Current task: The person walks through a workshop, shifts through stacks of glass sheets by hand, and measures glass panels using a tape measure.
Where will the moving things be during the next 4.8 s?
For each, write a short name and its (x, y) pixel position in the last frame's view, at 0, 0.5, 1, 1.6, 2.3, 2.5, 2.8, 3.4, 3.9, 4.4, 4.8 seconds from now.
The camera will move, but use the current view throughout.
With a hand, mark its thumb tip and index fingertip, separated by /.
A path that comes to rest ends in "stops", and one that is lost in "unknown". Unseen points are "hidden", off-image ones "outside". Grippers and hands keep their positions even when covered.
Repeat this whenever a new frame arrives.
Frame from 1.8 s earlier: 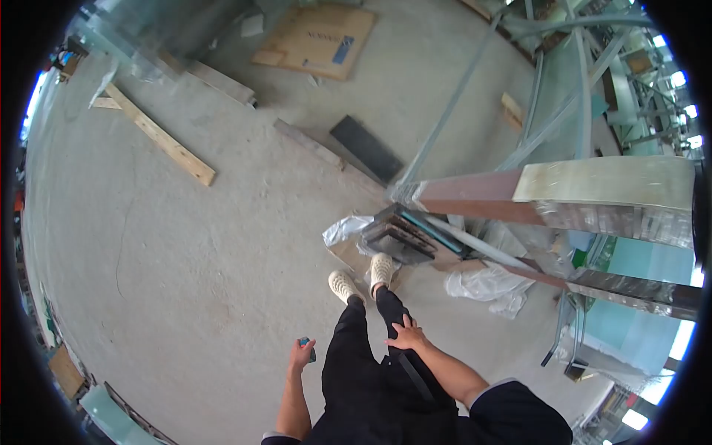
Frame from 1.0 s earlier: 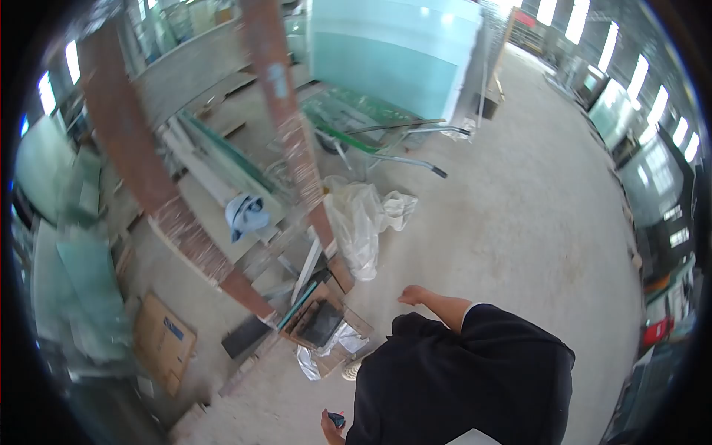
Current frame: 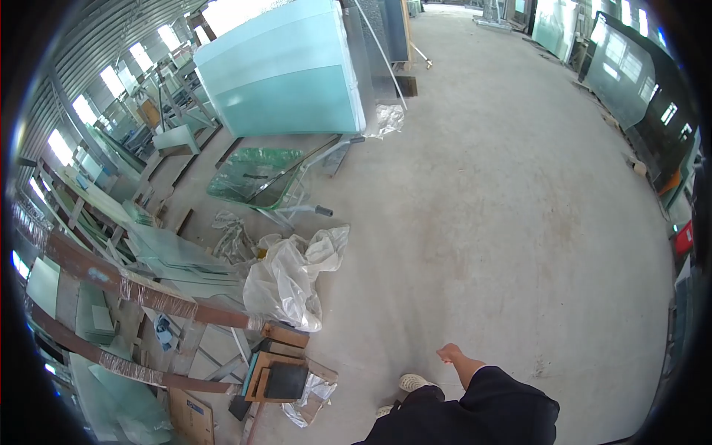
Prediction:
blue tape measure: hidden hidden hidden hidden outside outside outside outside (147, 431) (129, 394) (114, 361)

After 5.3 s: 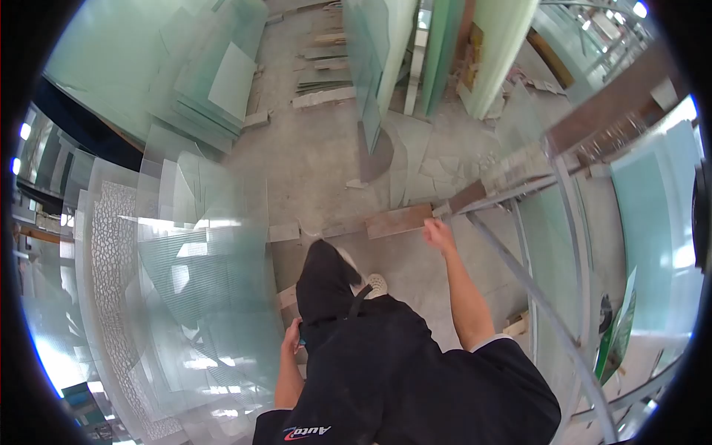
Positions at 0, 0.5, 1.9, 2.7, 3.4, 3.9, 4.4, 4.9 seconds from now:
blue tape measure: (301, 339) (274, 228) (239, 55) (247, 17) hidden hidden outside outside
left hand: (299, 317)/(308, 326) (269, 211)/(274, 222) (239, 50)/(239, 57) (249, 13)/(248, 19) outside outside outside outside
right hand: (427, 224)/(425, 228) (346, 117)/(348, 123) (300, 11)/(302, 15) outside outside outside outside outside

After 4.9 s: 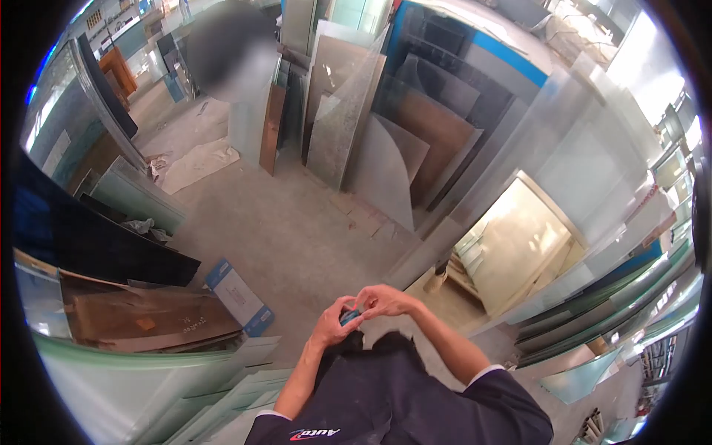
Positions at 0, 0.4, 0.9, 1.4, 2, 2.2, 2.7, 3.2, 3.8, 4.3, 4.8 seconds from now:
blue tape measure: (349, 318) (297, 234) (228, 145) (208, 119) (202, 97) (195, 93) (189, 76) (214, 59) (239, 45) (263, 25) (271, 23)
left hand: (360, 317)/(352, 300) (307, 250)/(308, 250) (217, 149)/(225, 151) (182, 125)/(187, 129) (167, 110)/(169, 113) (161, 108)/(161, 111) (160, 87)/(161, 90) (182, 54)/(184, 58) (205, 53)/(204, 56) (245, 31)/(244, 33) (272, 14)/(271, 16)
right hand: (366, 315)/(359, 305) (351, 170)/(346, 165) (231, 131)/(232, 136) (202, 113)/(205, 120) (196, 93)/(200, 95) (190, 89)/(193, 90) (186, 69)/(187, 71) (214, 56)/(220, 58) (242, 42)/(242, 46) (265, 23)/(264, 28) (276, 21)/(274, 26)

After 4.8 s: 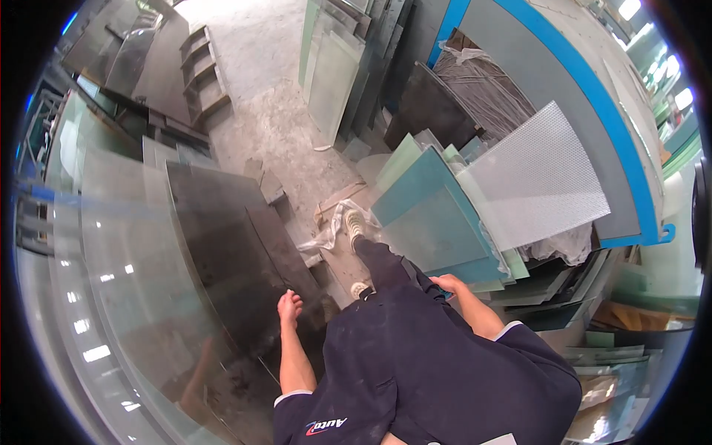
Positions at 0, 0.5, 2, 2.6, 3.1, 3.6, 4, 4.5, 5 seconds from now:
blue tape measure: (444, 293) (400, 184) (366, 197) (363, 192) (357, 139) (361, 146) (358, 144) (364, 141) (362, 149)
left hand: (290, 291)/(295, 294) (277, 218)/(281, 226) (317, 107)/(313, 114) (345, 103)/(342, 110) (319, 99)/(315, 105) (333, 98)/(331, 99) (331, 98)/(329, 99) (331, 102)/(330, 103) (340, 104)/(337, 105)
right hand: (428, 278)/(434, 285) (393, 170)/(398, 185) (378, 186)/(365, 199) (376, 183)/(368, 193) (363, 132)/(359, 145) (365, 140)/(362, 150) (363, 138)/(359, 150) (370, 136)/(365, 145) (371, 144)/(363, 155)

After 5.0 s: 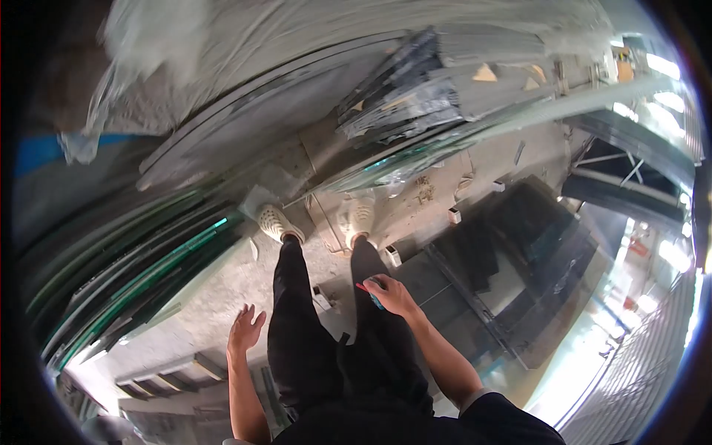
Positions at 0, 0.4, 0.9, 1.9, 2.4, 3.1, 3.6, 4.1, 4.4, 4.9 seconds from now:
blue tape measure: (377, 295) (435, 291) (545, 300) (510, 265) (516, 236) (547, 178) (540, 162) (537, 147) stops
stack of teal, green and textured glass sheets: (439, 147) (439, 147) (439, 147) (439, 147) (437, 117) (435, 142) (438, 158) (432, 147) (422, 166) (440, 184)
left hand: (265, 315)/(253, 307) (395, 294)/(382, 295) (537, 286)/(527, 277) (519, 262)/(499, 258) (525, 237)/(505, 231) (549, 178)/(537, 168) (542, 165)/(528, 150) (537, 148)/(525, 137) (537, 145)/(523, 134) (536, 147)/(530, 148)
right hand: (368, 283)/(373, 283) (435, 280)/(426, 279) (563, 314)/(563, 288) (583, 148)/(577, 142) (573, 105)/(572, 91) (562, 94)/(564, 90) (559, 92)/(562, 89) (556, 94)/(561, 91) (557, 97)/(563, 94) (560, 108)/(566, 104)

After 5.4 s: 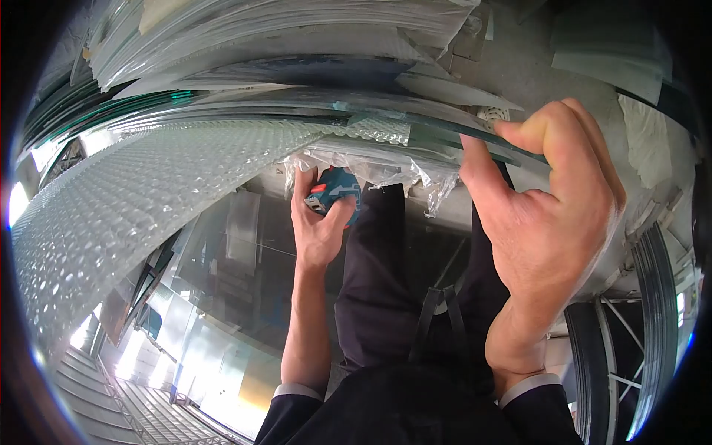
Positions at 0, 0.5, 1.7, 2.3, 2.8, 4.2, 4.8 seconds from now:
blue tape measure: (335, 195) (332, 206) (296, 222) (340, 208) (344, 252) (302, 306) hidden
stack of teal, green and textured glass sheets: (311, 133) (312, 153) (273, 182) (292, 103) (293, 76) (296, 24) (296, 24)
left hand: (346, 196)/(334, 178) (345, 211)/(332, 187) (326, 211)/(303, 195) (355, 222)/(314, 160) (353, 261)/(338, 212) (300, 309)/(305, 297) (219, 307)/(221, 307)
right hand: (490, 147)/(526, 145) (471, 182)/(508, 181) (508, 205)/(531, 199) (523, 84)/(566, 78) (526, 59)/(557, 48) (214, 250)/(226, 229) (153, 194)/(158, 191)

